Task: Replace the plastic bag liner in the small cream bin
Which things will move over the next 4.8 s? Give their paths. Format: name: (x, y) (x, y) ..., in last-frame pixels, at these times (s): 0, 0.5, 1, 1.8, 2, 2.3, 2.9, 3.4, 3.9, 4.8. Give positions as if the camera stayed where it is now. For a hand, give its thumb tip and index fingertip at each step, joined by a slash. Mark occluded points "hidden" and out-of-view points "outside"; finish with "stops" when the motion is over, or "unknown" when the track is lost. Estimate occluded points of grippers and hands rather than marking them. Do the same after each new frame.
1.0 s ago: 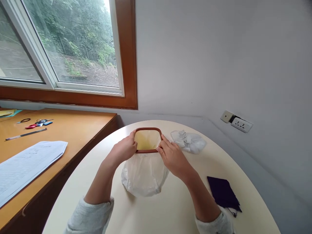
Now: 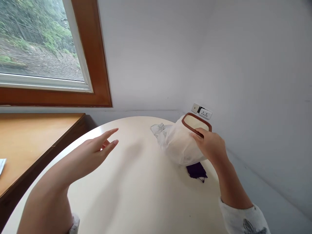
small cream bin: (189, 138) (187, 145) (182, 147) stops
brown bin rim ring: (196, 125) (193, 130) (188, 132) stops
white plastic bag liner: (181, 144) (183, 149) (179, 151) (186, 153) stops
left hand: (117, 141)/(117, 131) (117, 144)/(117, 133) (116, 145)/(116, 133) (130, 191)/(130, 169) (133, 191)/(134, 170) unknown
right hand: (193, 134)/(194, 136) (187, 135)/(188, 137) (185, 138)/(184, 133) (150, 183)/(145, 166) (149, 185)/(144, 168) unknown

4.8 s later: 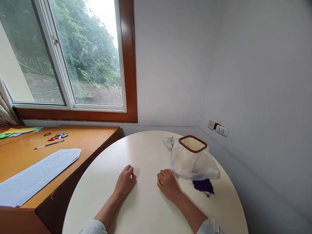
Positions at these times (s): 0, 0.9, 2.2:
left hand: (132, 174)/(132, 177) (140, 174)/(136, 177) (145, 163)/(148, 168)
right hand: (162, 178)/(159, 182) (161, 177)/(163, 184) (182, 144)/(184, 151)

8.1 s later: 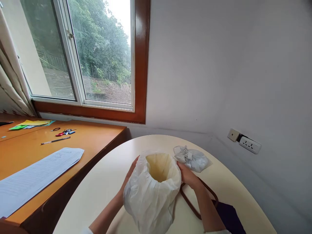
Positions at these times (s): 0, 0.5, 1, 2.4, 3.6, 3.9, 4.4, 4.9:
white plastic bag liner: (152, 192) (153, 182) (152, 184) (158, 182) (163, 154) stops
left hand: (144, 173)/(141, 158) (146, 152)/(148, 144) (140, 147)/(143, 153) (140, 164)/(148, 162) (117, 147)/(115, 138) (119, 143)/(114, 140) (118, 150)/(118, 149) (120, 146)/(119, 138)

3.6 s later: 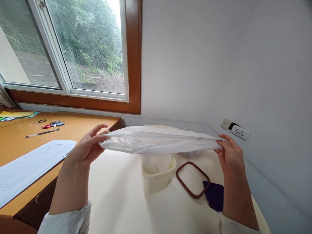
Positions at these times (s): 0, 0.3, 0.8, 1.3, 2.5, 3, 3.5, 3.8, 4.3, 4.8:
white plastic bag liner: (160, 142) (159, 139) (160, 141) (161, 140) (160, 148) (162, 148) (162, 147) (158, 145) (163, 148) (167, 150)
left hand: (110, 136)/(108, 127) (112, 131)/(107, 129) (111, 139)/(111, 139) (113, 135)/(112, 127) (111, 138)/(112, 138) (131, 147)/(125, 140) (129, 147)/(132, 142) (123, 138)/(121, 144) (130, 139)/(125, 136) (147, 147)/(147, 141)
right hand: (216, 140)/(220, 136) (218, 140)/(221, 132) (216, 141)/(216, 136) (222, 139)/(222, 136) (209, 145)/(210, 146) (208, 145)/(208, 145) (203, 141)/(206, 137) (196, 158)/(200, 133) (200, 145)/(197, 143) (196, 136)/(192, 136)

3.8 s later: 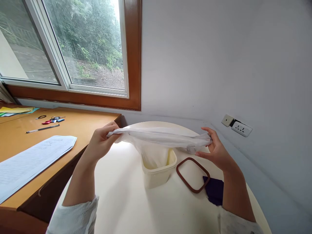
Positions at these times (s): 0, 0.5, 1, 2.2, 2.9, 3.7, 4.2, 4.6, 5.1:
white plastic bag liner: (159, 140) (164, 144) (168, 146) (155, 147) (141, 145) (146, 147) (151, 146) (152, 144) (143, 141)
left hand: (123, 133)/(121, 140) (130, 135)/(124, 131) (147, 143)/(148, 136) (157, 146)/(157, 137) (137, 129)/(144, 129) (121, 131)/(119, 129) (118, 131)/(114, 128) (107, 126)/(103, 126) (96, 123)/(93, 125)
right hand: (197, 154)/(202, 129) (201, 141)/(198, 139) (197, 132)/(194, 132) (158, 160)/(151, 138) (139, 173)/(140, 168) (178, 141)/(170, 138) (189, 140)/(181, 135) (199, 141)/(192, 132) (221, 131)/(214, 127)

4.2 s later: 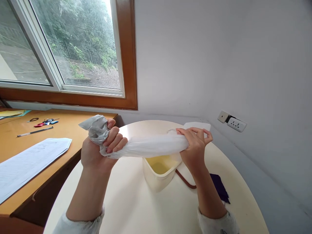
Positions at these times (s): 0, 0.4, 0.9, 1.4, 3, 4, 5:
white plastic bag liner: (146, 145) (147, 142) (138, 141) (151, 158) (152, 142) (148, 155) (106, 173)
left hand: (111, 131)/(107, 128) (101, 126)/(95, 126) (89, 124)/(85, 126) (135, 139)/(133, 139) (118, 135)/(117, 133) unknown
right hand: (184, 137)/(177, 133) (194, 138)/(187, 129) (215, 127)/(208, 124) (155, 156)/(144, 143) (193, 137)/(188, 127) (175, 158)/(164, 156) (174, 139)/(178, 125)

